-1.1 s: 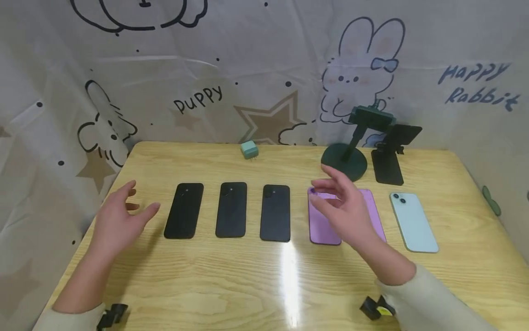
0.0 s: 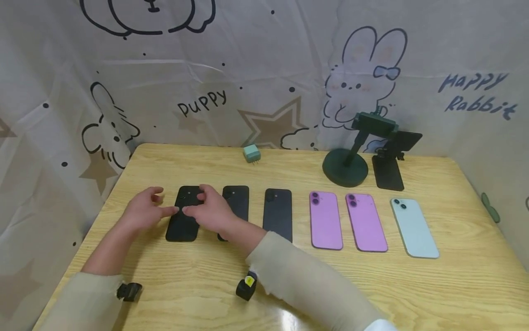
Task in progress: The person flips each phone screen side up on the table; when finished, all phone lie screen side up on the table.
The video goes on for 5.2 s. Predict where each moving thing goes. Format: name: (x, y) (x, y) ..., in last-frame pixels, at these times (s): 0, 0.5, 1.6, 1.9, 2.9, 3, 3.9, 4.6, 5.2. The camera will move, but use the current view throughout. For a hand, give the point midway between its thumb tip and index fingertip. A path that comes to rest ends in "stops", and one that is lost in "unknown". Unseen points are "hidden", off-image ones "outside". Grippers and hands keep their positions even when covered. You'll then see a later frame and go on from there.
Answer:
black phone: (185, 213) (186, 213) (187, 208) (185, 204) (183, 204) (184, 203) (192, 209) (193, 210) (195, 200)
left hand: (172, 197) (176, 206) (179, 205) (178, 197) (181, 195) (181, 195) (182, 205) stops
right hand: (194, 194) (198, 203) (201, 206) (191, 206) (181, 202) (184, 202) (201, 207) (202, 205) (208, 209)

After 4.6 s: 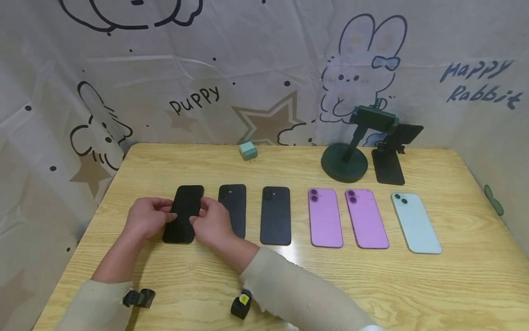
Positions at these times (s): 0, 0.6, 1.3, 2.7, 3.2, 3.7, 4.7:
black phone: (233, 211) (233, 211) (231, 213) (227, 205) (228, 201) (230, 200) (229, 206)
left hand: (176, 208) (177, 205) (221, 203) (219, 198) (225, 196) (226, 194) (216, 196)
right hand: (198, 206) (203, 210) (239, 200) (240, 203) (232, 199) (226, 192) (242, 203)

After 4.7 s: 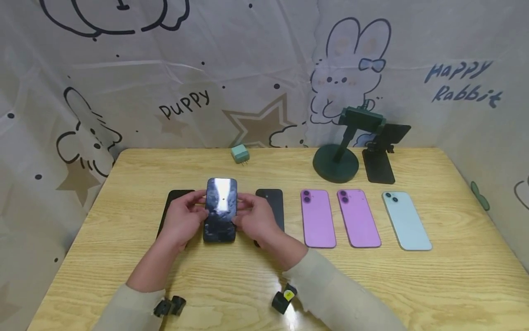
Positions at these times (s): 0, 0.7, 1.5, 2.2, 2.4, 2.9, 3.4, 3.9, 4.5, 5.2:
left hand: (208, 200) (208, 206) (208, 207) (220, 202) (242, 203) (258, 207) (254, 205) (259, 207) (265, 203) (255, 199)
right hand: (234, 206) (236, 209) (237, 212) (253, 211) (267, 210) (283, 210) (283, 208) (279, 212) (267, 207) (276, 203)

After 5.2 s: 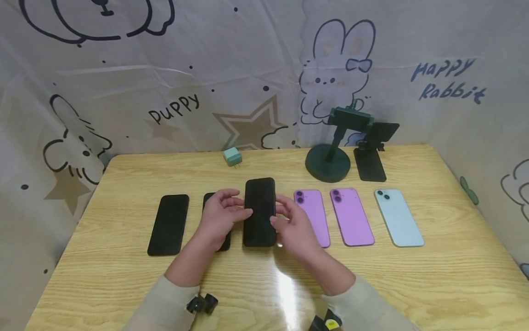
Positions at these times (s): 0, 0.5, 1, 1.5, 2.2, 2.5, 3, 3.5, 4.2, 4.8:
pink phone: (314, 213) (314, 213) (314, 213) (314, 213) (314, 213) (314, 213) (314, 213) (306, 216) (304, 212) (300, 205)
left hand: (248, 201) (250, 205) (251, 210) (247, 210) (246, 209) (250, 205) (287, 212) (301, 212) (295, 210) (298, 198)
right hand: (268, 204) (276, 208) (278, 209) (278, 212) (278, 212) (287, 210) (316, 206) (322, 206) (320, 208) (315, 207)

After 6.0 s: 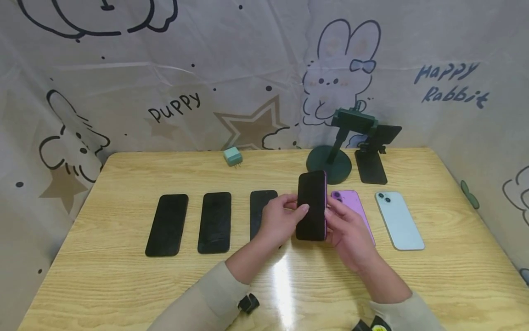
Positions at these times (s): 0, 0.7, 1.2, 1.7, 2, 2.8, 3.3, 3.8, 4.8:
pink phone: (312, 206) (312, 211) (312, 214) (313, 215) (312, 216) (313, 219) (313, 221) (311, 216) (311, 216)
pink phone: (352, 208) (352, 208) (352, 208) (352, 208) (352, 208) (352, 208) (352, 208) (352, 208) (364, 217)
left hand: (302, 199) (297, 209) (297, 210) (294, 210) (294, 211) (296, 213) (295, 215) (325, 216) (344, 214)
right hand: (320, 199) (326, 205) (325, 208) (325, 208) (326, 208) (325, 213) (326, 215) (352, 211) (363, 210)

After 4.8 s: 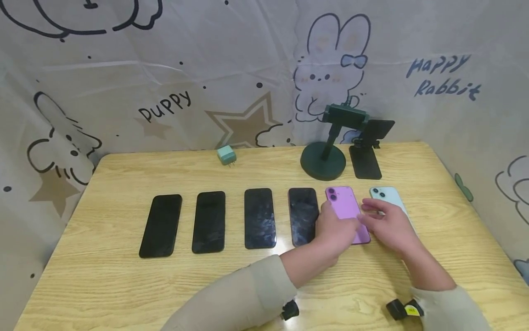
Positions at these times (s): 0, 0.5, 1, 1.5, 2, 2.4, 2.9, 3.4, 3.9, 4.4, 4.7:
pink phone: (347, 213) (352, 211) (358, 207) (362, 205) (366, 205) (363, 202) (366, 205) (363, 211) stops
left hand: (338, 210) (340, 212) (341, 209) (353, 205) (349, 203) (349, 203) (343, 202) (340, 208) (341, 209) (344, 208) (348, 211)
right hand: (357, 206) (357, 208) (362, 207) (357, 208) (365, 208) (371, 205) (371, 207) (369, 212) (366, 211) stops

